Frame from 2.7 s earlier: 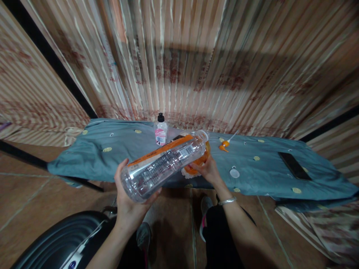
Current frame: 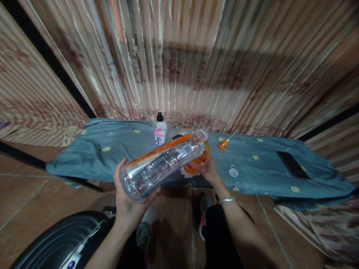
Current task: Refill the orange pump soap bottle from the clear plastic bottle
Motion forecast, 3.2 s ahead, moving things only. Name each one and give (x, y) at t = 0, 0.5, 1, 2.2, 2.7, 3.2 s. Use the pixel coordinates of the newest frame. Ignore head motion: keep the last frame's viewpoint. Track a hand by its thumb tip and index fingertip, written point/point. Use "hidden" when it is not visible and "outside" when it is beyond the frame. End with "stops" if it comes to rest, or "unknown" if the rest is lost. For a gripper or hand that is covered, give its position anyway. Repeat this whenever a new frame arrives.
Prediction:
left hand: (161, 189)/(126, 160) (160, 190)/(127, 161) (155, 184)/(124, 161) (161, 189)/(126, 160) stops

